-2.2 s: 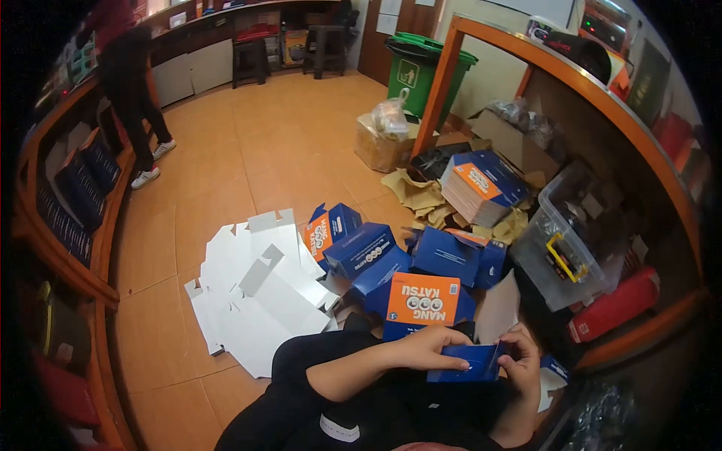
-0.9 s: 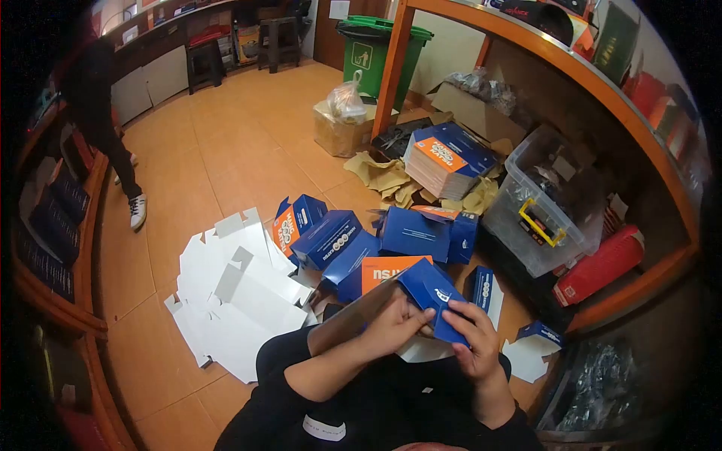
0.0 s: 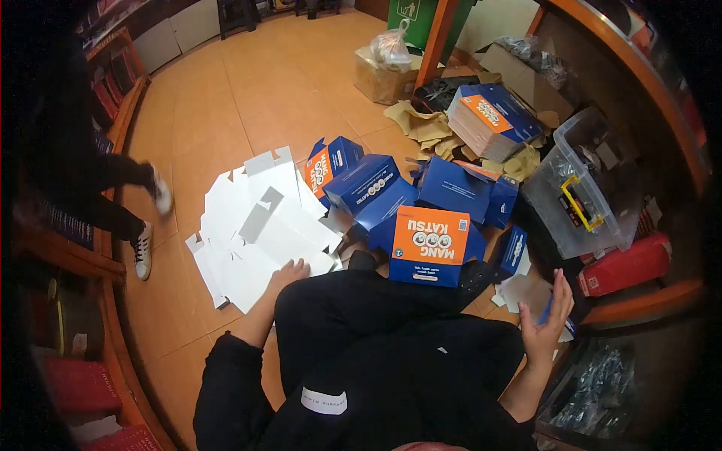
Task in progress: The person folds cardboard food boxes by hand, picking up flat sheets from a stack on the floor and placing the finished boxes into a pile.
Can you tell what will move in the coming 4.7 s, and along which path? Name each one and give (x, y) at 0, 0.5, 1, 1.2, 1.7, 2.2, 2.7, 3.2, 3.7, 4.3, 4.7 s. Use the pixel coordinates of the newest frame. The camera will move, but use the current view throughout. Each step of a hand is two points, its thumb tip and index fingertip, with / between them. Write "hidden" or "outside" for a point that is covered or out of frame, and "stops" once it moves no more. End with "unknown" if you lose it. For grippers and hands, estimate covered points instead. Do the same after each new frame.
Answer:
blue and orange cardboard food box: (289, 232) (289, 232) (278, 230) (273, 225) (273, 226) (273, 223) (278, 228) (284, 226) (287, 226) (504, 323) (463, 307)
left hand: (305, 282)/(306, 264) (302, 293)/(303, 283) (309, 272)/(307, 259) (298, 266)/(297, 252) (291, 261)/(290, 248) (297, 250)/(293, 260) (296, 249)/(298, 259) (301, 251)/(298, 258) (287, 233)/(286, 240) (474, 327)/(480, 312) (496, 316)/(498, 328)
right hand: (525, 304)/(558, 271) (522, 308)/(553, 273) (523, 310)/(552, 276) (520, 307)/(550, 273) (527, 312)/(555, 279) (529, 310)/(557, 278) (529, 311)/(558, 277) (530, 315)/(559, 281) (530, 315)/(559, 282) (525, 352)/(548, 344) (500, 338)/(513, 327)

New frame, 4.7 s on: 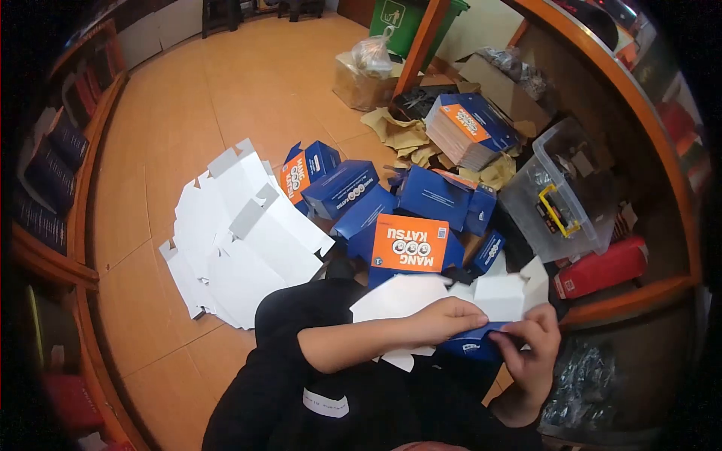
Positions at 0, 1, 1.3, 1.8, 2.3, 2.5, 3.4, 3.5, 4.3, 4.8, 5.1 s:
blue and orange cardboard food box: (463, 316) (436, 270) (433, 271) (426, 263) (458, 315) (484, 325) (483, 305) (465, 309) (437, 273) (447, 283) (428, 287)
left hand: (485, 321)/(486, 333) (456, 281)/(453, 264) (464, 310)/(460, 290) (405, 209)/(421, 191) (483, 342)/(490, 323) (477, 348)/(492, 323) (473, 319)/(479, 320) (473, 321)/(480, 321) (459, 283)/(453, 251) (474, 308)/(476, 278) (446, 302)/(442, 277)
right hand: (492, 342)/(504, 332) (494, 301)/(486, 249) (475, 307)/(492, 255) (464, 343)/(494, 303) (484, 319)/(497, 318) (491, 326)/(499, 320) (491, 328)/(502, 316) (476, 339)/(482, 324) (467, 324)/(494, 286) (474, 315)/(483, 284) (468, 336)/(481, 304)

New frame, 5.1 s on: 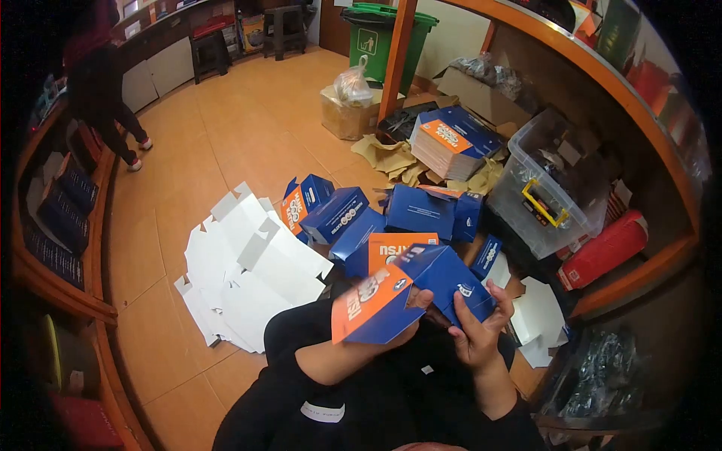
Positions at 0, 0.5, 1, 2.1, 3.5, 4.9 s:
blue and orange cardboard food box: (415, 293) (541, 286) (515, 302) stops
blue and orange cardboard food box: (281, 265) (281, 265) (277, 263) (292, 262) (465, 313) (398, 279)
left hand: (424, 301)/(419, 279) (365, 264)/(365, 257) (320, 295)/(310, 278) (299, 267)/(305, 267) (455, 312)/(454, 322) (428, 312)/(438, 277)
right hand: (446, 329)/(455, 298) (543, 309)/(563, 287) (518, 310)/(538, 282) (538, 322)/(553, 300) (485, 307)/(479, 295) (424, 307)/(442, 268)

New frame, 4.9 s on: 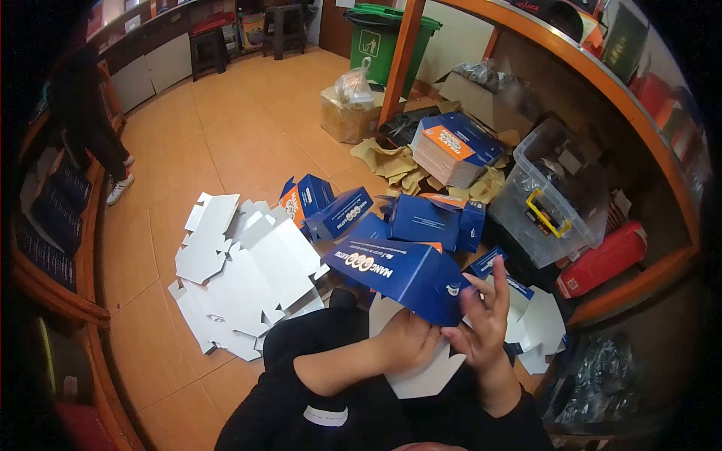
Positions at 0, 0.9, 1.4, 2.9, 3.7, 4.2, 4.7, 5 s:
blue and orange cardboard food box: (412, 295) (451, 326) (466, 313) (414, 297) (508, 294) stops
blue and orange cardboard food box: (282, 262) (282, 262) (282, 262) (282, 262) (290, 260) (281, 242) (502, 332) (481, 330)
left hand: (440, 328)/(452, 293) (458, 342)/(468, 323) (456, 333)/(469, 313) (436, 303)/(439, 284) (302, 295)/(301, 269) (270, 251)/(271, 248) (474, 328)/(473, 328) (468, 322)/(467, 329)
right hand: (439, 325)/(461, 287) (462, 322)/(466, 314) (498, 311)/(499, 289) (469, 329)/(462, 295) (536, 305)/(562, 280) (521, 315)/(542, 287) (516, 345)/(542, 314) (520, 310)/(550, 274)

